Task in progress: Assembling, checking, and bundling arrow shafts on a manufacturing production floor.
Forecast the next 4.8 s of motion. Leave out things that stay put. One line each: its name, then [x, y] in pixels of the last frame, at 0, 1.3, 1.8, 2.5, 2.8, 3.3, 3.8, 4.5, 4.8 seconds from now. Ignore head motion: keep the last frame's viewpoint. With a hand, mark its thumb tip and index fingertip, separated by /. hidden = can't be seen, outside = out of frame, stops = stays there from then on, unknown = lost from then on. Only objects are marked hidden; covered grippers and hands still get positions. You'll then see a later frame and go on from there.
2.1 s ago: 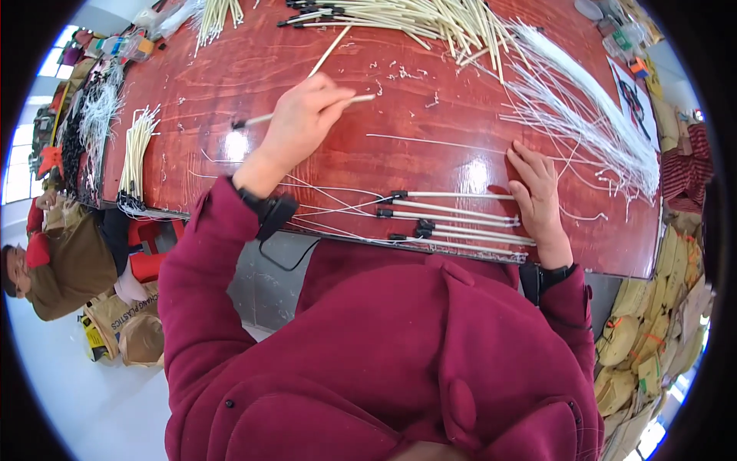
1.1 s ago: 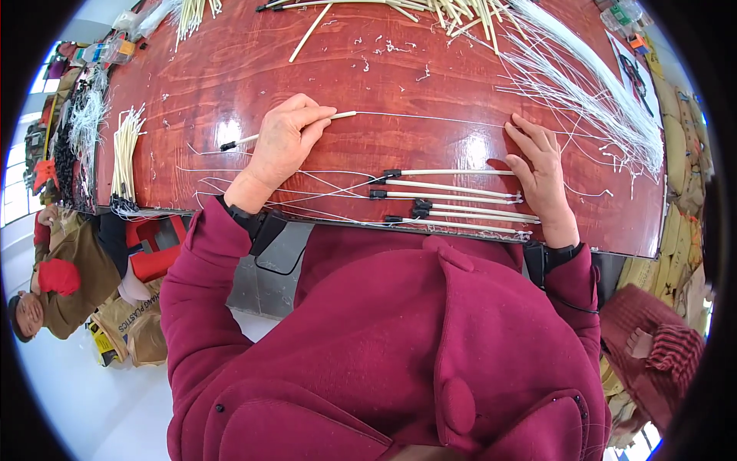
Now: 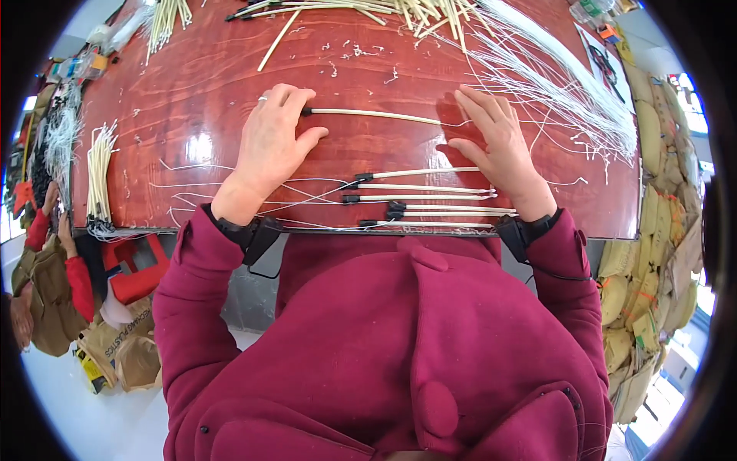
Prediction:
cream shaft with black tip: [372, 114] [387, 116] [392, 108] [416, 148] [426, 183] stops
thin white string: [458, 124] [471, 123] [303, 106] hidden hidden hidden hidden hidden hidden
thin white string: hidden hidden hidden hidden hidden [524, 99] [457, 120] [436, 119] [428, 119]
left hand: [321, 129]/[313, 98] [330, 122]/[316, 114] [253, 104]/[249, 100] [377, 157]/[371, 141] [454, 115]/[456, 102] [507, 104]/[502, 99] [425, 124]/[420, 119] [357, 129]/[343, 130] [349, 130]/[340, 130]
right hand: [460, 137]/[458, 92] [441, 142]/[433, 103] [431, 116]/[431, 114] [478, 147]/[479, 140] [501, 142]/[505, 124] [510, 144]/[511, 123] [480, 142]/[482, 111] [481, 144]/[493, 98] [472, 149]/[479, 105]

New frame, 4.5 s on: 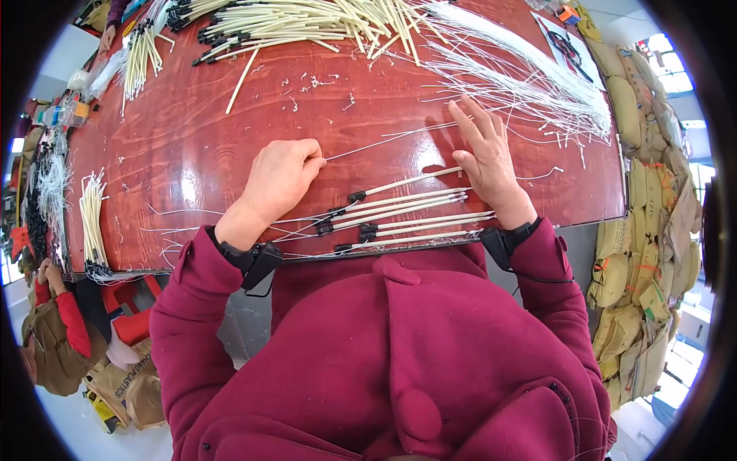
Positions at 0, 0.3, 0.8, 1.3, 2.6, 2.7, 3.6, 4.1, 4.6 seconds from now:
cream shaft with black tip: hidden hidden hidden hidden hidden hidden [205, 183] [220, 189] [219, 188]
thin white string: [397, 137] [390, 139] [411, 168] [396, 145] [379, 146] [378, 142] [368, 145] stops
left hand: [323, 159]/[312, 161] [317, 161]/[308, 161] [337, 170]/[329, 171] [321, 175]/[314, 173] [297, 42]/[299, 38] [297, 41]/[299, 37] [243, 165]/[247, 156] [256, 176]/[260, 163] [257, 173]/[260, 162]
right hand: [446, 154]/[452, 107] [437, 160]/[440, 115] [457, 148]/[462, 108] [442, 160]/[437, 123] [441, 165]/[437, 133] [443, 162]/[438, 130] [440, 160]/[437, 128] [433, 165]/[435, 129] [432, 166]/[435, 128]

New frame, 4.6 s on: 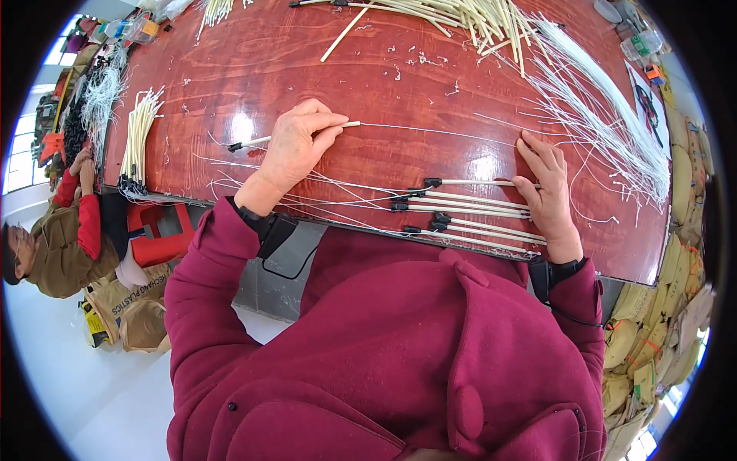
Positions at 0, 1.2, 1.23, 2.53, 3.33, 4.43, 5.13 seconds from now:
cream shaft with black tip: [294, 134] [444, 123] [443, 122] [414, 118] [421, 113] [464, 183] [484, 201]
thin white string: [453, 134] [501, 136] [500, 137] [498, 125] [494, 138] [313, 171] hidden
thin white string: [512, 124] [512, 124] [512, 124] hidden hidden hidden [515, 159]
left hand: [338, 130]/[344, 120] [436, 142]/[432, 127] [436, 140]/[433, 126] [479, 130]/[481, 120] [477, 129]/[472, 111] [203, 131]/[196, 127] [473, 151]/[470, 143]
right hand: [510, 177]/[522, 142] [509, 171]/[520, 125] [505, 171]/[515, 125] [496, 166]/[500, 124] [489, 173]/[495, 127] [514, 188]/[515, 185] [535, 173]/[539, 154]

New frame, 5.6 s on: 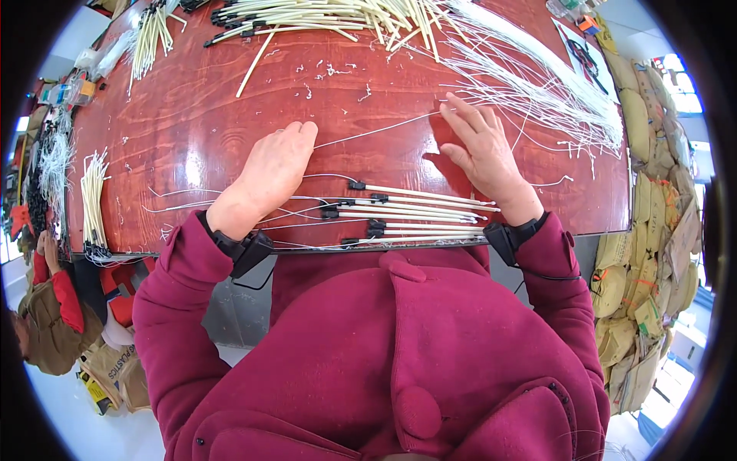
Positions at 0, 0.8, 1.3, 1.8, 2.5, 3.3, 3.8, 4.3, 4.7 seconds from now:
cream shaft with black tip: hidden hidden hidden hidden [235, 170] [233, 165] [233, 162] [343, 134] [340, 131]
thin white string: [397, 124] [399, 126] [399, 125] [396, 125] [390, 124] [383, 125] [383, 128] [416, 130] [418, 124]
left hand: [302, 148]/[302, 144] [280, 49]/[268, 42] [324, 24]/[327, 22] [316, 46]/[323, 36] [241, 169]/[244, 159] [239, 165]/[241, 154] [240, 163]/[242, 152] [347, 144]/[350, 140] [316, 137]/[308, 116]
right hand: [447, 145]/[445, 107] [448, 148]/[444, 114] [445, 147]/[442, 115] [444, 143]/[442, 115] [444, 142]/[442, 114] [435, 150]/[438, 118] [437, 149]/[438, 116] [416, 167]/[412, 121] [429, 156]/[425, 113]

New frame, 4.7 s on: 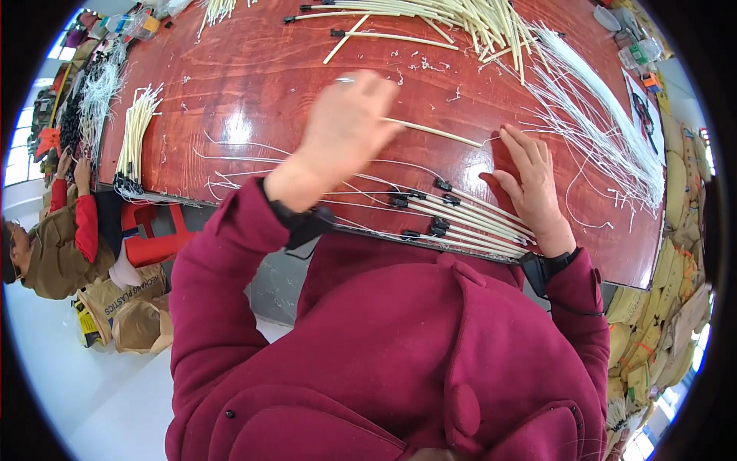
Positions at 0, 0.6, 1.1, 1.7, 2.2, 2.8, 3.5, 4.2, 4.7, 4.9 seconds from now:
cream shaft with black tip: [417, 127] [429, 133] [466, 189] stops
cream shaft with black tip: [395, 37] [395, 37] [395, 37] [395, 37] [395, 37] [395, 37] [309, 104] [300, 139] [307, 133] [372, 124]
thin white string: [489, 139] [353, 115] [340, 168] hidden hidden hidden hidden hidden hidden hidden
thin white string: hidden hidden hidden [541, 149] [487, 144] [460, 134] [460, 134] [454, 131] [456, 134] [470, 136]
left hand: [398, 126]/[396, 104] [330, 109]/[327, 103] [312, 126]/[309, 107] [530, 149]/[526, 135] [393, 140]/[392, 133] [397, 81]/[390, 69] [336, 101]/[334, 96] [324, 137]/[321, 132] [333, 133]/[332, 126] [397, 128]/[398, 125]
right hand: [496, 173]/[502, 131] [475, 148]/[478, 147] [518, 197]/[519, 185] [542, 175]/[547, 155] [521, 173]/[525, 142] [498, 189]/[504, 146] [499, 185]/[506, 144] [493, 188]/[504, 144] [492, 188]/[503, 143] [487, 189]/[495, 143]

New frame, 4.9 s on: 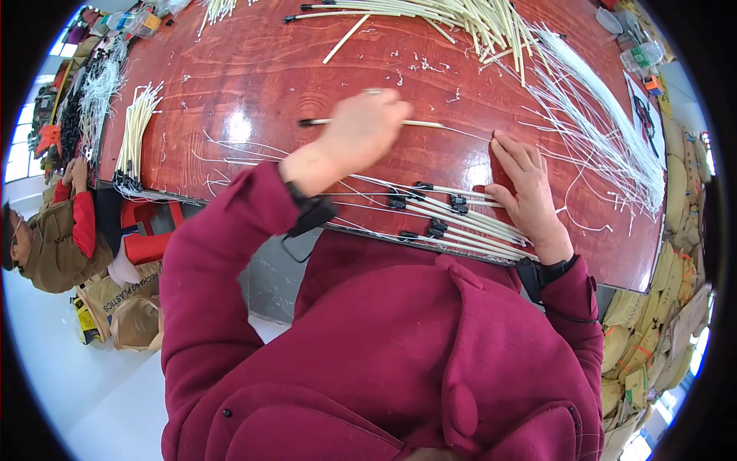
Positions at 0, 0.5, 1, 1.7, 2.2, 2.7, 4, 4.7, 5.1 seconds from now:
cream shaft with black tip: [372, 121] [420, 120] [415, 121] [431, 129] [429, 128] [436, 131] [483, 203] [503, 214] [503, 214]
thin white string: [470, 135] [493, 143] [493, 145] [502, 151] [500, 149] [507, 151] [332, 157] hidden hidden
thin white string: hidden hidden hidden hidden hidden hidden hidden [555, 148] [525, 149]
left hand: [397, 125]/[398, 122] [406, 130]/[403, 114] [446, 132]/[448, 129] [369, 117]/[364, 94] [438, 132]/[438, 126] [399, 106]/[392, 90] [223, 122]/[216, 111] [536, 155]/[537, 144] [474, 138]/[473, 134]
right hand: [487, 187]/[495, 141] [498, 179]/[503, 137] [496, 188]/[507, 145] [494, 171]/[506, 123] [495, 186]/[506, 143] [497, 171]/[504, 130] [505, 211]/[509, 209] [561, 178]/[570, 153] [547, 184]/[554, 159]

